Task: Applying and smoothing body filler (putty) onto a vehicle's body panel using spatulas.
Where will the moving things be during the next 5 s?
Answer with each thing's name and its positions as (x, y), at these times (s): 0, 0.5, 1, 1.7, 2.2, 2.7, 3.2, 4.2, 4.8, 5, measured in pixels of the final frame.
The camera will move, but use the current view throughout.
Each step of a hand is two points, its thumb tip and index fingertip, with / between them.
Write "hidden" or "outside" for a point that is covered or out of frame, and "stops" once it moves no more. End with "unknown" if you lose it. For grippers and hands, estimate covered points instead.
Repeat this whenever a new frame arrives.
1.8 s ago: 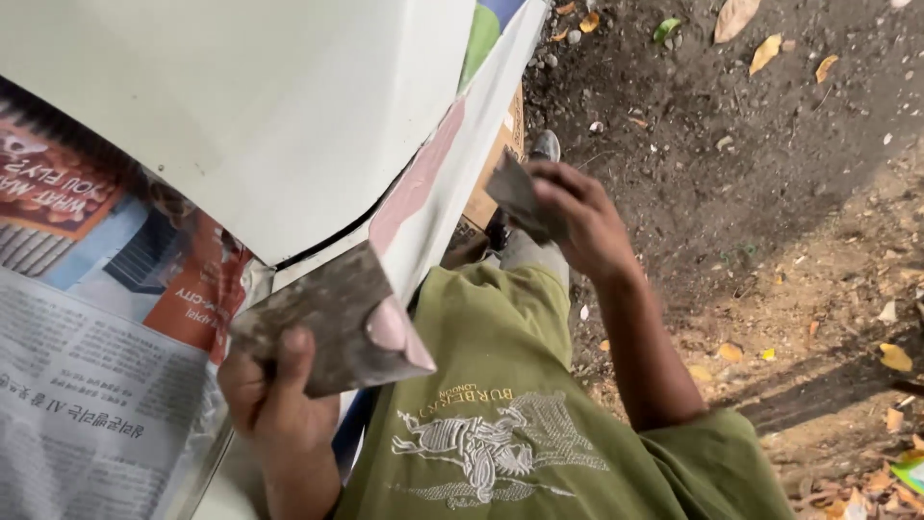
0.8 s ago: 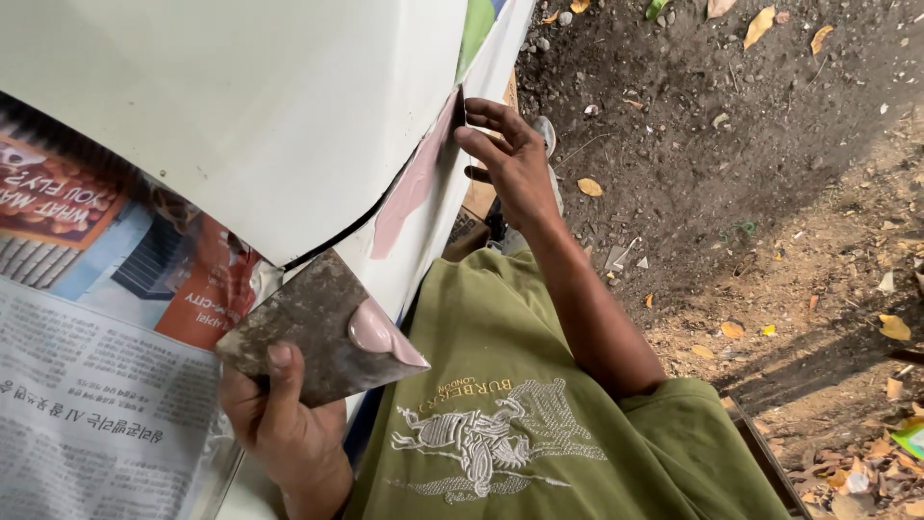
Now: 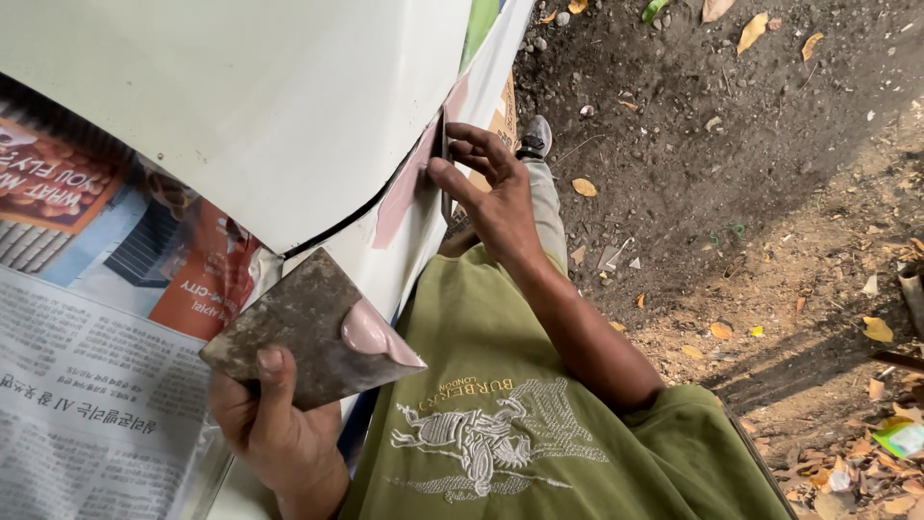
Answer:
wide metal spatula with a blob of pink putty: (313, 331) (305, 341) (310, 340) (307, 339) (316, 336) (283, 348) (371, 282) (306, 277) (339, 268) (340, 261)
thin metal spreading spatula: (445, 162) (439, 181) (437, 197) (417, 211) (416, 221) (426, 269) (456, 299) (429, 224) (510, 64) (489, 49)
left hand: (273, 351)/(268, 335) (260, 360)/(260, 343) (272, 363)/(261, 343) (263, 359)/(265, 332) (267, 353)/(274, 326) (247, 374)/(274, 342) (335, 294)/(347, 275) (269, 283)/(265, 257) (300, 276)/(309, 251) (299, 268)/(304, 245)
right hand: (436, 170)/(449, 130) (428, 190)/(446, 145) (425, 202)/(440, 156) (403, 222)/(427, 171) (402, 237)/(426, 185) (439, 297)/(424, 250) (473, 384)/(449, 324) (428, 281)/(421, 217) (511, 68)/(515, 36) (495, 63)/(503, 33)

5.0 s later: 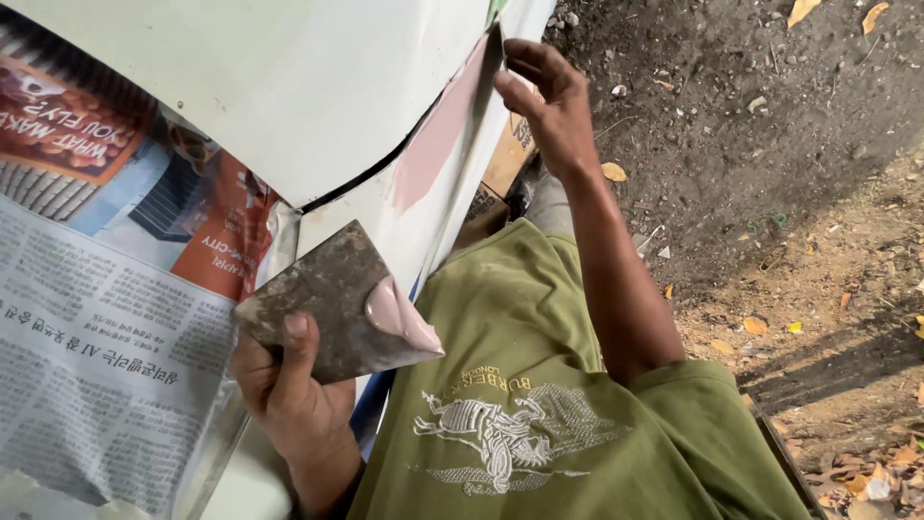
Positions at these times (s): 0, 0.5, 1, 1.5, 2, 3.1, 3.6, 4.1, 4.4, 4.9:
wide metal spatula with a blob of pink putty: (341, 308) (348, 298) (347, 306) (407, 279) (322, 299) (330, 331) (417, 300) (471, 297) (423, 292) (323, 339)
thin metal spreading spatula: (494, 65) (458, 176) (438, 234) (480, 300) (518, 75) (420, 251) (494, 321) (509, 322) (517, 328) (466, 279)
left hand: (298, 319)/(303, 292) (309, 313)/(321, 287) (308, 318)/(322, 293) (375, 295)/(379, 290) (282, 315)/(288, 299) (288, 349)/(289, 328) (377, 299)/(391, 282) (469, 321)/(466, 274) (419, 315)/(415, 288) (278, 358)/(271, 332)
right hand: (500, 81)/(509, 46) (447, 198)/(460, 155) (420, 263)/(432, 207) (510, 378)/(497, 332) (512, 90)/(518, 52) (407, 282)/(416, 223) (526, 376)/(504, 322) (497, 364)/(484, 321) (511, 388)/(496, 349) (486, 347)/(461, 291)

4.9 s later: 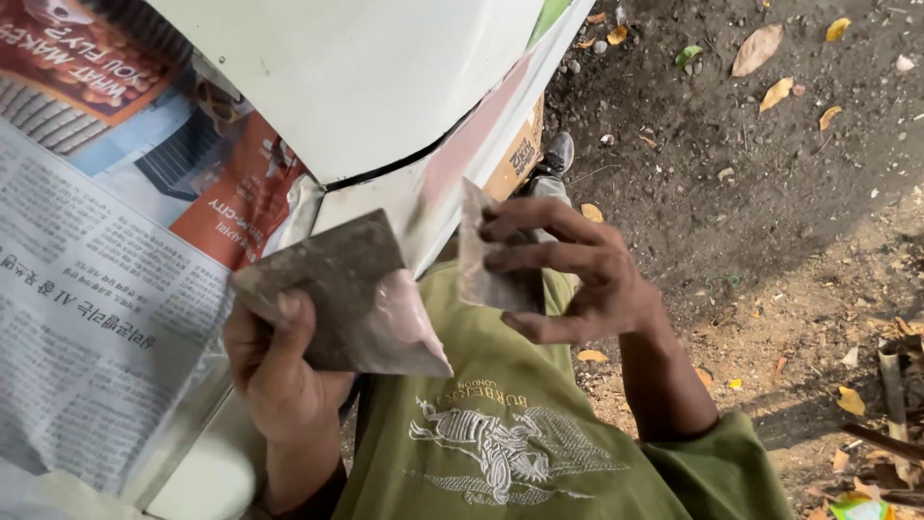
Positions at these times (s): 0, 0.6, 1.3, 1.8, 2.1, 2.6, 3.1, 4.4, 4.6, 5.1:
wide metal spatula with a blob of pink putty: (346, 296) (326, 308) (322, 308) (372, 318) (569, 330) (570, 310) (555, 315) (505, 335) (552, 331) (547, 308)
thin metal spreading spatula: (498, 253) (491, 205) (546, 124) (730, 248) (697, 286) (721, 297) (763, 305) (592, 308) (608, 294) (622, 336)
left hand: (301, 306)/(297, 280) (276, 320)/(266, 296) (273, 316)/(268, 298) (330, 328)/(327, 312) (544, 307)/(559, 297) (552, 296)/(556, 294) (533, 294)/(535, 294) (472, 336)/(484, 324) (537, 345)/(541, 322) (535, 327)/(531, 305)
right hand: (508, 322)/(493, 263) (506, 270)/(487, 210) (546, 161)/(546, 122) (700, 268)/(718, 214) (725, 312)/(710, 300) (723, 313)/(729, 302) (772, 325)/(795, 300) (594, 338)/(571, 351) (606, 324)/(579, 322) (609, 347)/(602, 368)

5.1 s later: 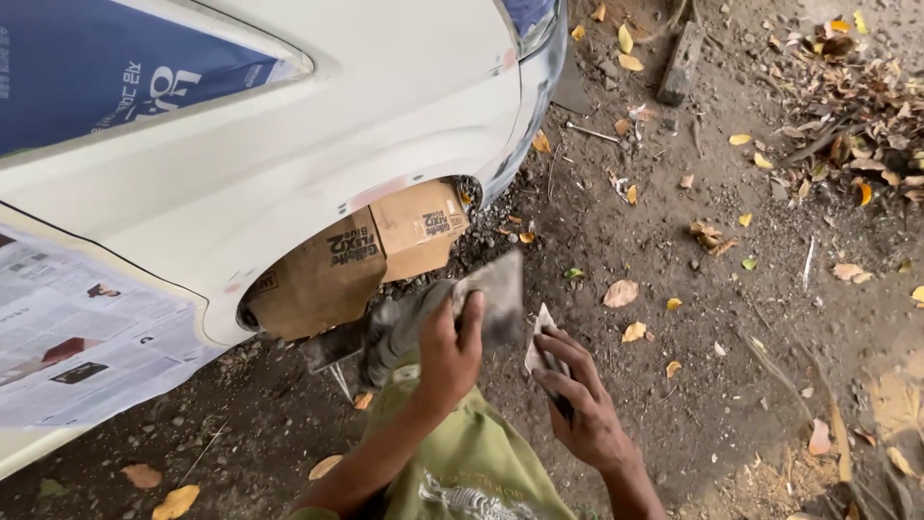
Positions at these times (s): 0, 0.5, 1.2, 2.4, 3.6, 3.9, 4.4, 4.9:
wide metal spatula with a blob of pink putty: (491, 296) (509, 293) (488, 129) (419, 133) (378, 173) (376, 172) (385, 177) (384, 171)
thin metal spreading spatula: (546, 354) (550, 318) (608, 87) outside outside outside outside outside
left hand: (479, 302)/(480, 299) (492, 281)/(488, 310) (466, 123)/(468, 151) (395, 147)/(398, 145) (359, 190)/(340, 188) (355, 186)/(339, 186) (361, 193)/(344, 187) (360, 183)/(350, 176)
right hand: (536, 382)/(525, 365) (540, 362)/(550, 328) (603, 121)/(591, 83) outside outside outside outside outside

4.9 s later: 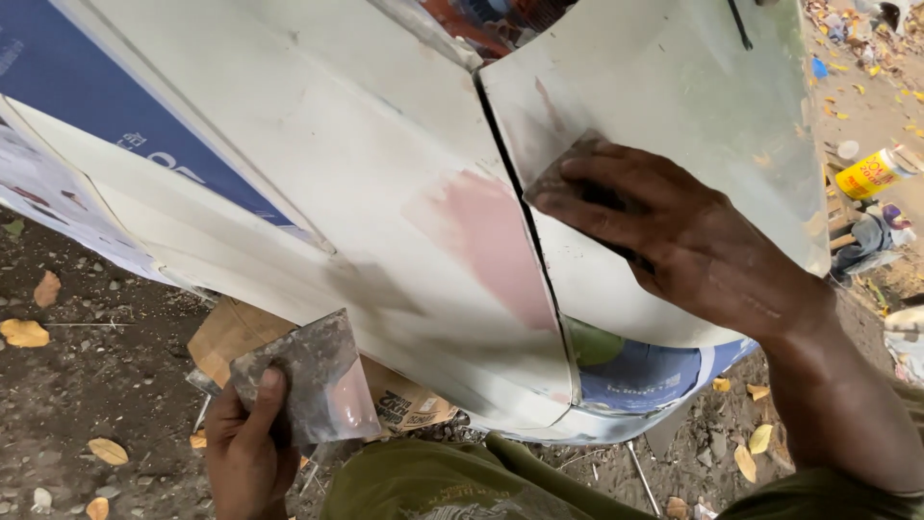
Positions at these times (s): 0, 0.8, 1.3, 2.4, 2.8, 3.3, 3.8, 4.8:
wide metal spatula with a blob of pink putty: (308, 381) (426, 391) (399, 349) (422, 376) (392, 384) (384, 387) (374, 385) (372, 385)
thin metal spreading spatula: (585, 188) (578, 288) (578, 88) (553, 379) (547, 288) (532, 219) (534, 206) (536, 167)
left hand: (269, 375)/(280, 354) (378, 387)/(395, 356) (362, 347)/(373, 335) (390, 368)/(406, 353) (364, 377)/(379, 363) (356, 376)/(374, 366) (348, 378)/(361, 369) (345, 377)/(359, 368)
right hand: (620, 222)/(546, 190) (608, 351)/(566, 316) (625, 103)/(542, 70) (557, 437)/(525, 420) (549, 361)/(518, 331) (543, 267)/(506, 251) (560, 258)/(515, 243) (554, 226)/(517, 216)

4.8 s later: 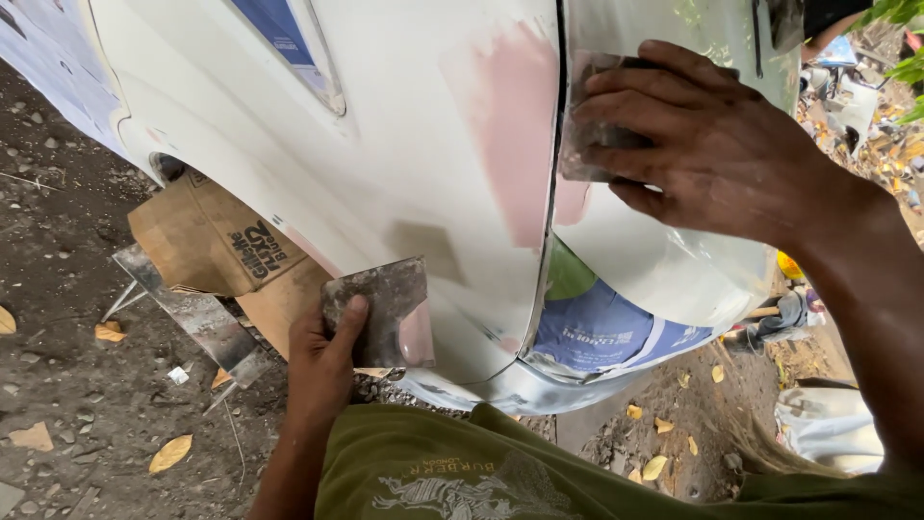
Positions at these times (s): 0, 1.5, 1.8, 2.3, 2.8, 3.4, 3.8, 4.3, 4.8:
wide metal spatula with a blob of pink putty: (381, 313) (419, 282) (396, 294) (389, 290) (388, 293) (394, 294) (456, 292) (481, 303) (379, 273)
thin metal spreading spatula: (624, 116) (628, 199) (606, 192) (626, 186) (636, 147) (688, 105) (553, 342) (489, 372) (492, 329)
left hand: (357, 298)/(369, 295) (391, 270)/(401, 266) (371, 280)/(379, 271) (366, 279)/(375, 271) (362, 281)/(372, 275) (367, 282)/(377, 273) (422, 283)/(443, 277) (469, 322)/(478, 288) (351, 247)/(370, 261)
right hand: (623, 180)/(589, 163) (613, 270)/(586, 240) (606, 251)/(567, 219) (629, 258)/(600, 231) (635, 222)/(605, 197) (677, 186)/(638, 159) (531, 403)/(532, 359) (463, 396)/(468, 352) (455, 373)/(450, 352)

